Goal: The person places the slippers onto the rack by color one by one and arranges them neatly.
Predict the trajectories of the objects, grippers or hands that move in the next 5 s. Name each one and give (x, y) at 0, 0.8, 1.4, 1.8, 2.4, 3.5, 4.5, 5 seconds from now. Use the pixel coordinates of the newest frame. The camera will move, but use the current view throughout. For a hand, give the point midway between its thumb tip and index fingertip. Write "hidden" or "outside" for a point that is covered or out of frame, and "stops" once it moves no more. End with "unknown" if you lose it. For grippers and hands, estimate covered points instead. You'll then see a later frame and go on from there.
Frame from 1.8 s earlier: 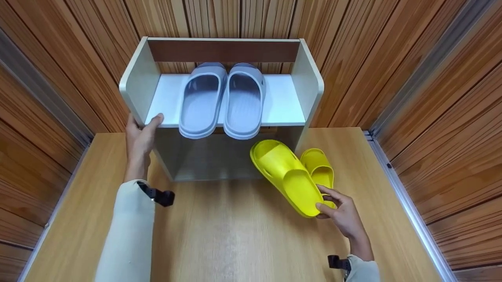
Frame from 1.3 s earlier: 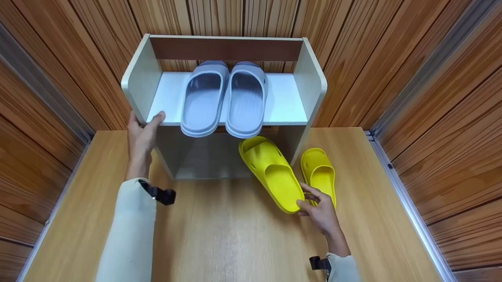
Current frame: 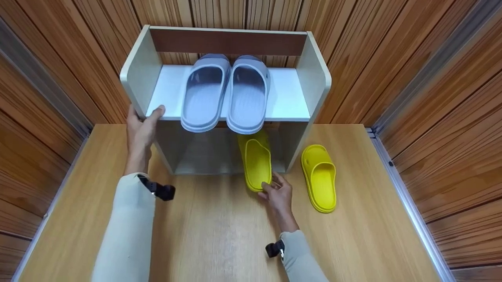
right hand: (270, 178) (259, 174) (257, 173) (261, 172) (272, 171) (321, 180) (324, 193) (326, 194)

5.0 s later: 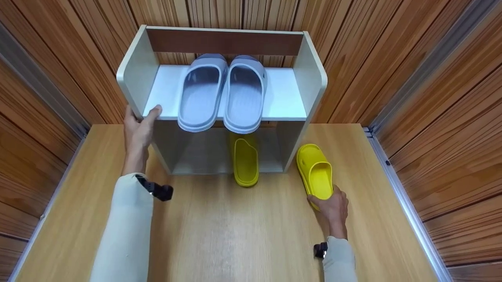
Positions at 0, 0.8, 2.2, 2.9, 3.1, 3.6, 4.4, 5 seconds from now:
yellow slipper: (315, 174) (326, 168) (328, 172) (300, 173) (293, 174) (280, 173) (256, 171) (240, 169)
right hand: (324, 193) (338, 190) (348, 198) (321, 198) (313, 196) (299, 196) (268, 194) (250, 192)

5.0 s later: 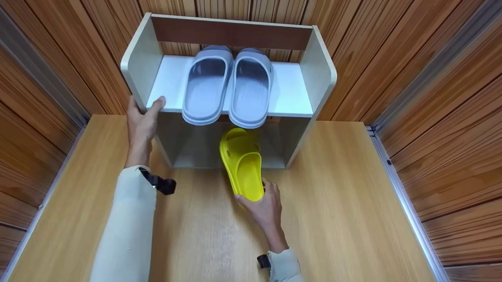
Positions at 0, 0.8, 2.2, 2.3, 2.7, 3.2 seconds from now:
yellow slipper: (243, 164) (227, 155) (216, 155) stops
right hand: (252, 188) (234, 172) (219, 172) (219, 171) (220, 171) (224, 167)

